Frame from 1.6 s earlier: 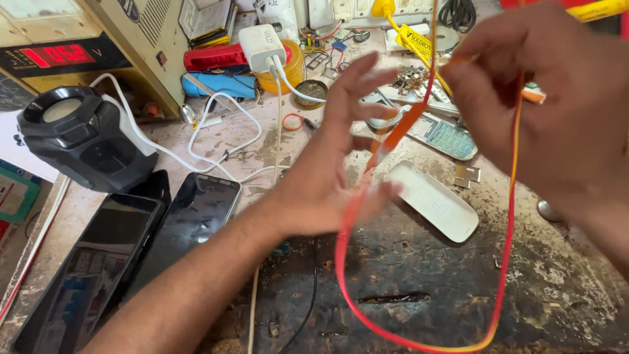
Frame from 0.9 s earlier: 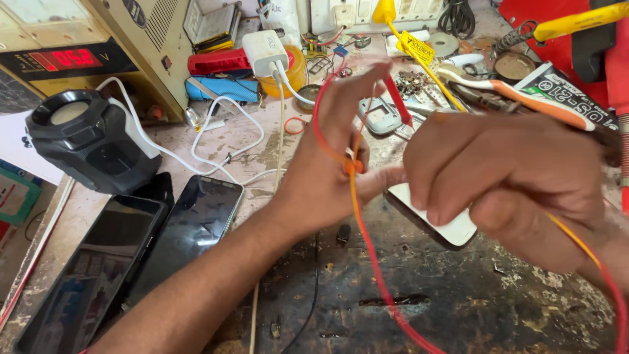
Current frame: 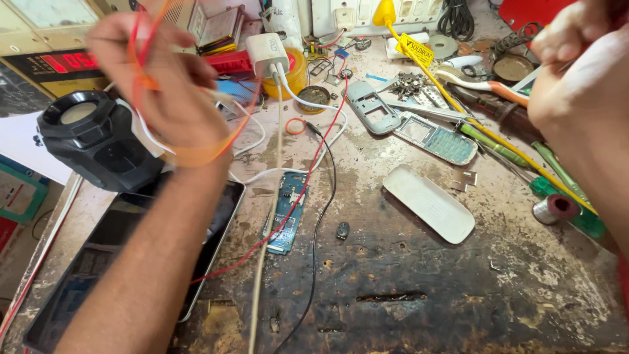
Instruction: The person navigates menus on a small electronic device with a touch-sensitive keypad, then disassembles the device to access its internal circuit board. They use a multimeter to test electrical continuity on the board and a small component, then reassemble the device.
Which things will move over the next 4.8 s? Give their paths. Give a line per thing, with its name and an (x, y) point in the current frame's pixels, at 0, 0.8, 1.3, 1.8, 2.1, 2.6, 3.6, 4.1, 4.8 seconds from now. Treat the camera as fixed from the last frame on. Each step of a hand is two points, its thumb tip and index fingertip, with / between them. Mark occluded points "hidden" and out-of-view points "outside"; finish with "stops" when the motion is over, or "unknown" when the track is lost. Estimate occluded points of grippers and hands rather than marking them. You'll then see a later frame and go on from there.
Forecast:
orange tester probe: (147, 83) (282, 150) (319, 106) (326, 138) (328, 133) (337, 133) (333, 139) stops
red tester probe: hidden (396, 233) (398, 204) (454, 130) (473, 161) (465, 170) (455, 171) stops
left hand: (143, 29)/(147, 28) (322, 103)/(336, 92) (343, 140)/(336, 141) (359, 180)/(361, 171) (357, 174)/(359, 166) (364, 179)/(355, 171) (364, 184)/(357, 174) stops
right hand: outside/(596, 47) (369, 253)/(348, 234) (370, 217)/(366, 203) (406, 133)/(386, 119) (441, 160)/(410, 155) (427, 192)/(411, 186) (420, 192)/(401, 185) stops

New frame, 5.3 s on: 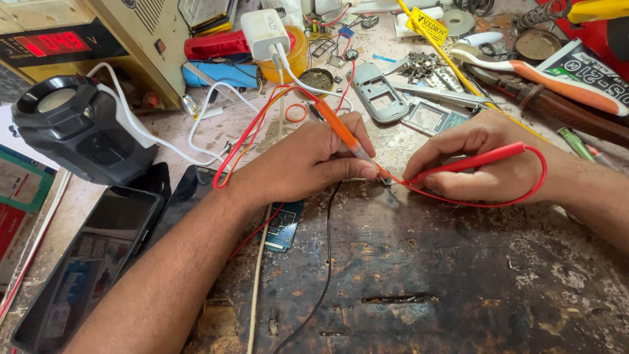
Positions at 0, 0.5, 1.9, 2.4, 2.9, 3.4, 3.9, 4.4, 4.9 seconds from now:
orange tester probe: (339, 128) (340, 129) (214, 65) (218, 68) (218, 66) (209, 57) (195, 58) (197, 70) (209, 71)
red tester probe: (472, 161) (472, 161) (358, 234) (336, 227) (377, 169) (387, 177) (406, 194) (362, 133) (357, 179)
blue phone circuit board: (284, 223) (284, 223) (309, 226) (340, 256) (321, 229) (322, 211) (319, 220) (319, 220) (322, 195)
thin red power lead: (265, 224) (265, 224) (265, 224) (265, 224) (265, 224) (265, 224) (297, 236) (282, 169) (389, 120)
left hand: (373, 175)/(364, 164) (373, 175)/(363, 167) (267, 73)/(270, 72) (270, 76)/(276, 75) (267, 75)/(276, 71) (261, 63)/(269, 59) (253, 71)/(244, 53) (257, 74)/(245, 63) (260, 77)/(251, 64)
right hand: (433, 185)/(413, 175) (432, 185)/(409, 178) (337, 268)/(322, 236) (346, 251)/(308, 231) (344, 219)/(332, 180) (381, 216)/(361, 179) (414, 214)/(402, 199) (351, 153)/(346, 136) (338, 226)/(323, 180)

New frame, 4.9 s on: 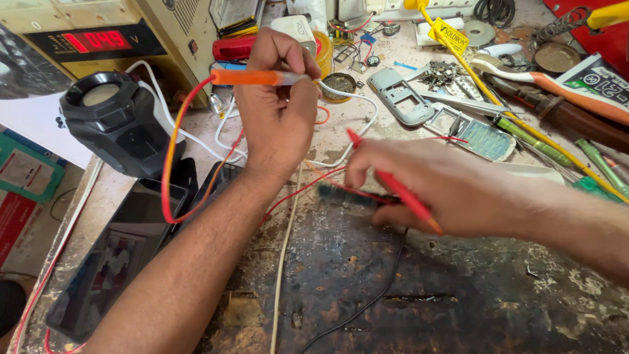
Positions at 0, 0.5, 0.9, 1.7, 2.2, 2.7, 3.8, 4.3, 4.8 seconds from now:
orange tester probe: (255, 78) (306, 102) (391, 238) (350, 163) (353, 119) (355, 124) (350, 138) stops
red tester probe: (393, 184) (527, 111) (528, 133) (466, 208) (566, 72) (526, 140) (498, 160) (491, 177) (493, 178)
blue phone circuit board: (356, 198) (428, 191) (428, 191) (412, 237) (416, 237) (416, 237) (420, 215) (414, 216) (415, 211)
left hand: (301, 85)/(296, 72) (330, 112)/(328, 108) (391, 252)/(405, 249) (346, 162)/(351, 151) (404, 154)/(429, 137) (401, 163)/(402, 167) (374, 201)/(379, 181) (375, 196)/(369, 178) (379, 193)/(371, 175)
right hand: (372, 228)/(359, 183) (466, 134)/(482, 120) (501, 151)/(486, 138) (451, 241)/(451, 205) (544, 75)/(499, 112) (479, 168)/(467, 176) (456, 176)/(428, 178) (449, 207)/(433, 204) (449, 210)/(433, 201)

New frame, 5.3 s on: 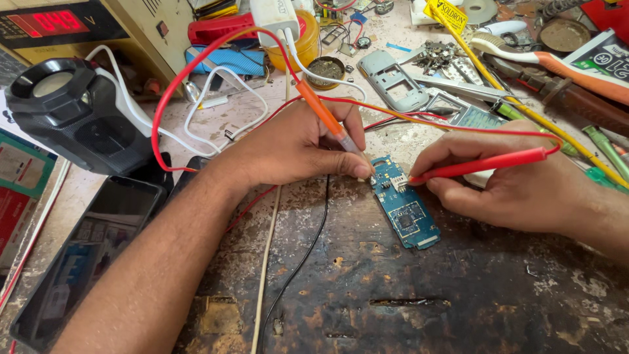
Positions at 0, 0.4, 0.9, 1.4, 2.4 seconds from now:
orange tester probe: (324, 116) (326, 119) (329, 123) (330, 120) (339, 127)
left hand: (369, 176)/(355, 157) (371, 174)/(356, 159) (370, 175)/(358, 163) (373, 172)/(360, 160) (379, 180)/(368, 166)

